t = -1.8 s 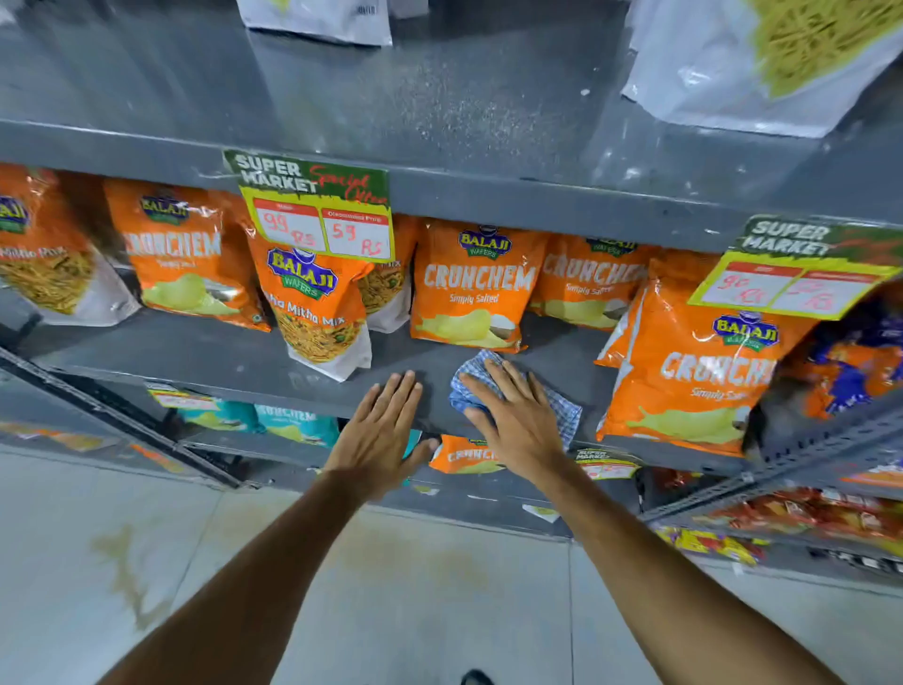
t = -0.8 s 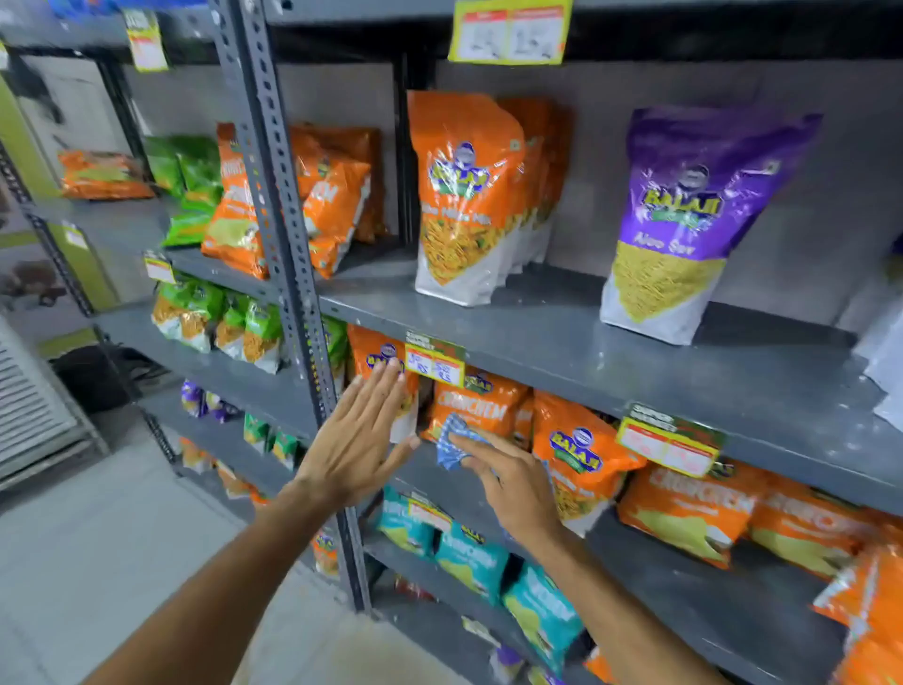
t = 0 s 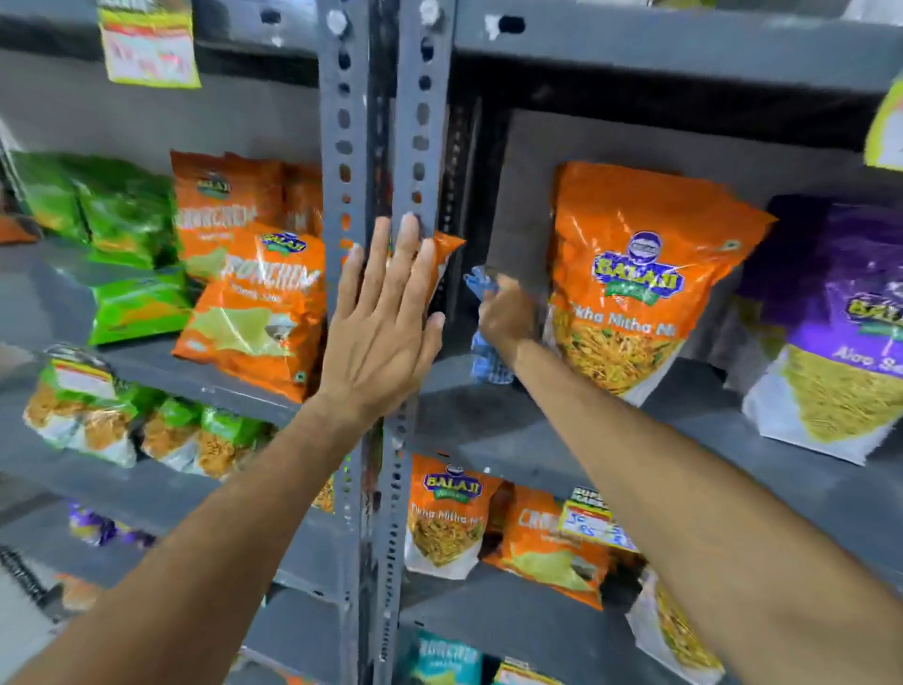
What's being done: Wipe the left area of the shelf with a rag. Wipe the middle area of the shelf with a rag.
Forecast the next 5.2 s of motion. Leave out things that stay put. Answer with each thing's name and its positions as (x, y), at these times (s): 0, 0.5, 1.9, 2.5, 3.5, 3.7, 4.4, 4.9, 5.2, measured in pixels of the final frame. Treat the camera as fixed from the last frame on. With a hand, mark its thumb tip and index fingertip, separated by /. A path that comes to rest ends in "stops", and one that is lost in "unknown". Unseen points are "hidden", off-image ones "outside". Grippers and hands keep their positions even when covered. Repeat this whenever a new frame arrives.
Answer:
blue checkered rag: (488, 333) (510, 367) (518, 437) (559, 465) (670, 374) (674, 400) (738, 473) (792, 529) outside
left hand: (434, 305)/(417, 236) (432, 308)/(412, 241) (428, 306)/(410, 240) (504, 424)/(498, 359) (593, 475)/(507, 403) (596, 475)/(507, 404) (606, 480)/(506, 407) (739, 537)/(679, 443) (890, 584)/(755, 442)
right hand: (489, 298)/(490, 291) (461, 345)/(458, 349) (502, 410)/(470, 395) (536, 456)/(503, 436) (640, 342)/(634, 339) (652, 364)/(635, 360) (729, 451)/(696, 427) (760, 502)/(729, 473) outside

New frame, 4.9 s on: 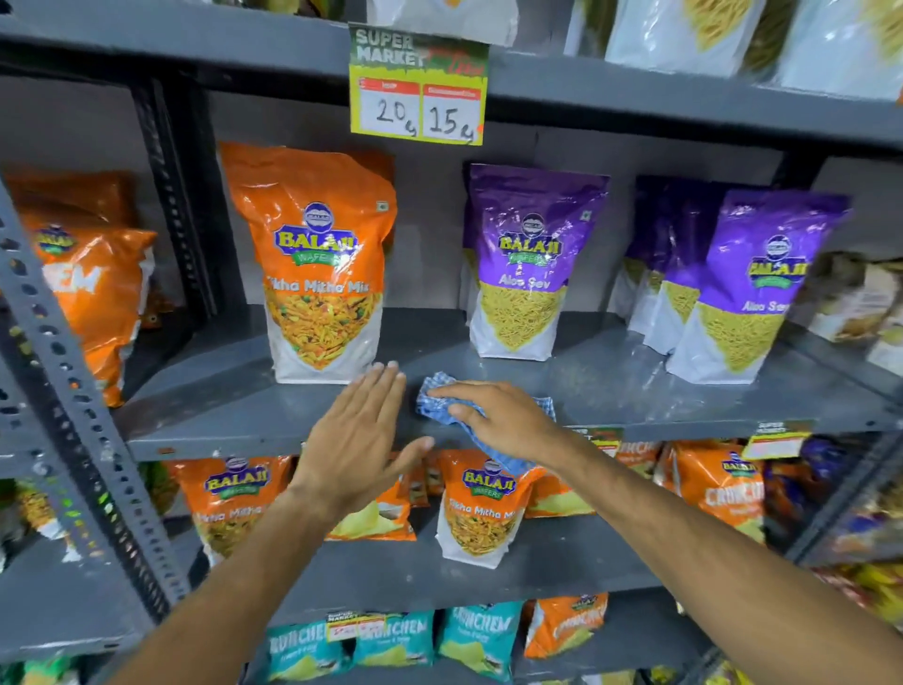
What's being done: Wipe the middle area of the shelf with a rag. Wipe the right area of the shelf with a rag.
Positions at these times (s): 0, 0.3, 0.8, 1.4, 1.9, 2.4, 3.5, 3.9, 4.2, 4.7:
blue checkered rag: (477, 419) (575, 409) (583, 325) (605, 372) (655, 402) (610, 433) (693, 441) (823, 445) (789, 357) (743, 340)
left hand: (427, 437)/(393, 378) (510, 436)/(460, 362) (514, 428)/(462, 362) (514, 430)/(464, 368) (516, 430)/(466, 366) (516, 431)/(465, 366) (704, 459)/(623, 378) (764, 434)/(653, 365) (738, 428)/(653, 364) (724, 429)/(656, 362)
right hand: (452, 406)/(433, 391) (558, 378)/(544, 360) (571, 310)/(564, 307) (586, 354)/(567, 349) (630, 377)/(618, 359) (585, 399)/(566, 376) (674, 416)/(651, 396) (809, 405)/(784, 388) (797, 326)/(784, 326) (712, 313)/(698, 307)

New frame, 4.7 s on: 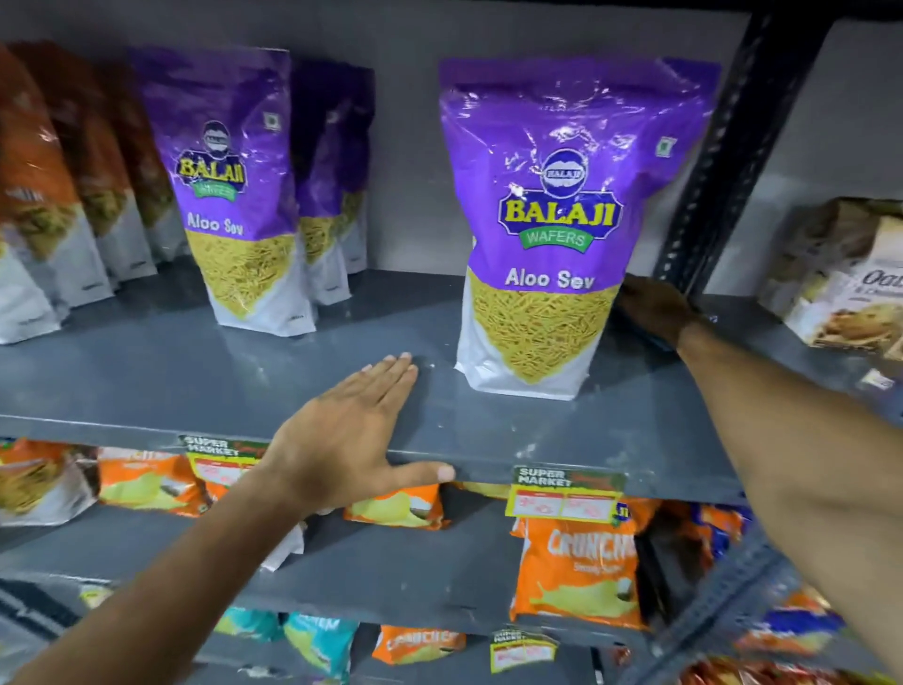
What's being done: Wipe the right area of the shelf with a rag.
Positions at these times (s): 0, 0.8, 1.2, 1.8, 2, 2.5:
blue checkered rag: (652, 331) (670, 512) (567, 494) (299, 470) (319, 534) (427, 587)
left hand: (446, 468)/(412, 353) (446, 475)/(413, 361) (393, 480)/(371, 364) (249, 527)/(231, 404) (259, 607)/(235, 488) (351, 633)/(336, 563)
right hand: (606, 288)/(601, 277) (654, 450)/(632, 415) (533, 478)/(533, 417) (267, 461)/(242, 423) (306, 546)/(254, 505) (413, 574)/(395, 545)

